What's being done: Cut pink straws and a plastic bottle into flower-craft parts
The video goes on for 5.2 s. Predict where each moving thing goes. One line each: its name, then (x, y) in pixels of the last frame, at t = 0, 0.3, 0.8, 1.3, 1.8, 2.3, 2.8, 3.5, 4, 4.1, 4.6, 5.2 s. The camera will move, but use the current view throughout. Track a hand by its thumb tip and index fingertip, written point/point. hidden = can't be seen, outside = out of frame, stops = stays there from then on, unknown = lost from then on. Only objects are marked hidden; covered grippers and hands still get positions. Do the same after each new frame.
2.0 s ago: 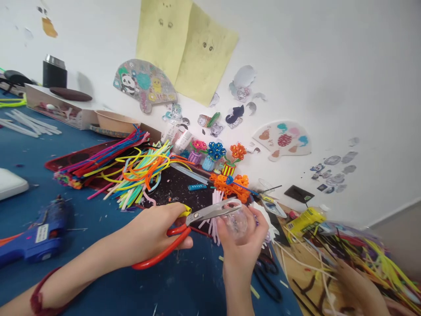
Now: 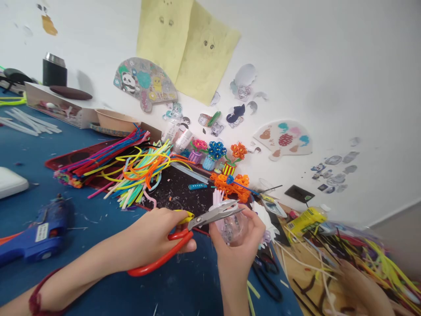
scissors with red and yellow handles: (187, 229) (186, 231) (185, 231) (187, 226) (186, 233) (184, 235) (182, 210) (174, 203) (174, 203) (175, 203) (175, 204) (191, 203)
clear cup-shaped plastic bottle piece: (232, 225) (231, 225) (234, 225) (233, 225) (231, 225) (231, 226) (233, 222) (257, 228) (254, 226) (252, 225) (249, 221) (244, 223)
left hand: (193, 242)/(180, 240) (194, 244)/(177, 242) (189, 242)/(166, 240) (193, 239)/(180, 236) (195, 247)/(177, 244) (193, 245)/(177, 246) (189, 221)/(170, 227) (176, 205)/(165, 201) (178, 206)/(168, 201) (177, 207)/(168, 201) (179, 209)/(168, 201) (200, 216)/(180, 211)
right hand: (215, 222)/(243, 212) (215, 222)/(244, 214) (218, 221)/(249, 215) (217, 222)/(247, 215) (217, 223)/(245, 217) (217, 223)/(246, 217) (219, 221)/(248, 215) (274, 225)/(244, 217) (278, 226)/(247, 212) (275, 225)/(247, 211) (270, 225)/(251, 208) (261, 230)/(251, 210)

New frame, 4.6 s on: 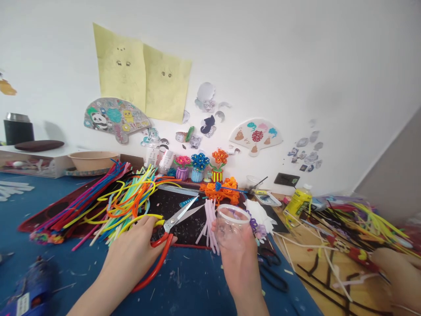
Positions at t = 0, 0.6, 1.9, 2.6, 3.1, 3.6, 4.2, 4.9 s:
scissors with red and yellow handles: (166, 229) (176, 225) (168, 233) (168, 232) (177, 208) (177, 222) (178, 241) (182, 251)
clear cup-shaped plastic bottle piece: (232, 226) (229, 228) (226, 236) (231, 236) (238, 230) (224, 223) (225, 233) (224, 234)
left hand: (170, 233)/(159, 229) (186, 235)/(169, 236) (181, 249)/(149, 255) (178, 249)/(144, 252) (189, 214)/(182, 216) unknown
right hand: (249, 224)/(233, 213) (240, 231)/(235, 213) (241, 245)/(231, 218) (248, 235)/(230, 220) (254, 222)/(226, 220) (228, 233)/(225, 211) (210, 231)/(236, 220) (210, 233)/(236, 222)

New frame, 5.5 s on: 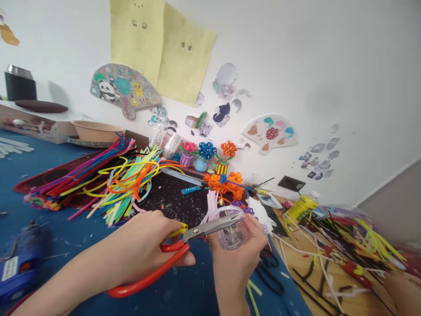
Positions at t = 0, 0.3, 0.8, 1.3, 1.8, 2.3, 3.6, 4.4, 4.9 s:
scissors with red and yellow handles: (182, 240) (182, 241) (182, 240) (181, 212) (182, 224) (181, 229) (179, 234) (176, 236) (174, 235)
clear cup-shaped plastic bottle piece: (230, 228) (231, 229) (236, 228) (231, 225) (230, 218) (229, 223) (226, 224) (228, 223) (230, 222)
left hand: (190, 255)/(170, 256) (190, 255)/(167, 257) (190, 262)/(161, 254) (185, 228)/(172, 223) (193, 236)/(175, 235) (190, 245)/(178, 239) (188, 256)/(163, 247) (185, 250)/(156, 248) (181, 257)/(148, 249)
right hand: (217, 226)/(245, 218) (218, 226)/(245, 219) (226, 222)/(249, 216) (218, 219)/(243, 211) (221, 217)/(240, 204) (215, 223)/(241, 210) (213, 226)/(237, 209) (217, 224)/(241, 209) (220, 222)/(241, 211)

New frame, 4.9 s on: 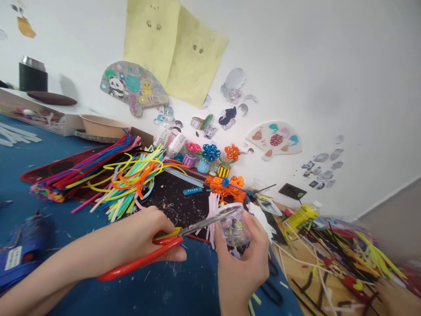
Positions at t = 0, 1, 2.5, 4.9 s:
scissors with red and yellow handles: (177, 235) (182, 213) (185, 233) (184, 235)
left hand: (184, 258)/(151, 247) (182, 230)/(173, 225) (192, 248)/(178, 243) (185, 248)/(160, 249)
right hand: (224, 225)/(246, 216) (225, 222)/(250, 214) (218, 226)/(241, 208) (224, 224)/(248, 206)

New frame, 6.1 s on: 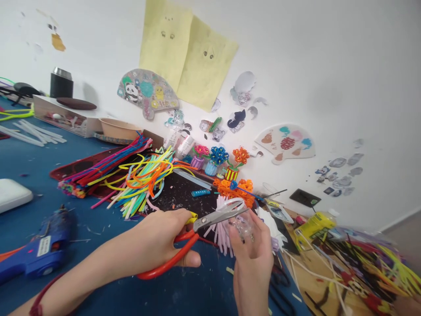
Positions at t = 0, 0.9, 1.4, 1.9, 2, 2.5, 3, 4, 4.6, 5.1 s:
scissors with red and yellow handles: (193, 229) (192, 234) (190, 235) (191, 236) (192, 234) (190, 213) (195, 230) (191, 233) (189, 218) (187, 205)
clear cup-shaped plastic bottle piece: (240, 223) (238, 221) (239, 221) (240, 222) (241, 222) (241, 224) (239, 225) (237, 225) (239, 221) (250, 224)
left hand: (197, 257)/(182, 239) (200, 240)/(180, 247) (202, 244)/(178, 250) (203, 249)/(179, 252) (203, 247)/(178, 249) (198, 227)/(186, 223) (204, 246)/(184, 240) (202, 252)/(180, 246) (200, 229)/(177, 234) (193, 212)/(180, 211)
right hand: (236, 227)/(249, 213) (234, 227)/(247, 213) (231, 229)/(248, 213) (231, 227)/(249, 216) (232, 227)/(250, 216) (232, 225)/(254, 214) (228, 228)/(250, 212) (226, 231)/(247, 214) (230, 227)/(249, 211) (268, 227)/(244, 211)

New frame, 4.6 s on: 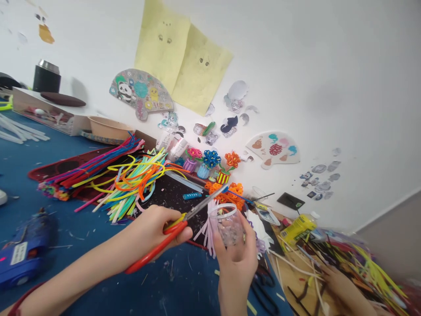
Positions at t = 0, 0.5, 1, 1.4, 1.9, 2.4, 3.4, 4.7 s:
scissors with red and yellow handles: (180, 222) (178, 209) (174, 211) (175, 212) (174, 213) (174, 215) (160, 209) (134, 217)
clear cup-shaped plastic bottle piece: (229, 225) (238, 227) (247, 233) (240, 224) (237, 227) (242, 234) (246, 230) outside
left hand: (191, 233)/(167, 238) (184, 215)/(171, 215) (190, 217)/(171, 226) (191, 220)/(171, 229) (189, 221)/(168, 231) (189, 222)/(170, 231) (161, 214)/(147, 221) (168, 231)/(168, 238)
right hand: (220, 230)/(238, 215) (255, 230)/(234, 214) (250, 231)/(232, 220) (256, 233)/(236, 215) (230, 232)/(246, 226) (227, 232)/(259, 233) (264, 233)/(242, 219) outside

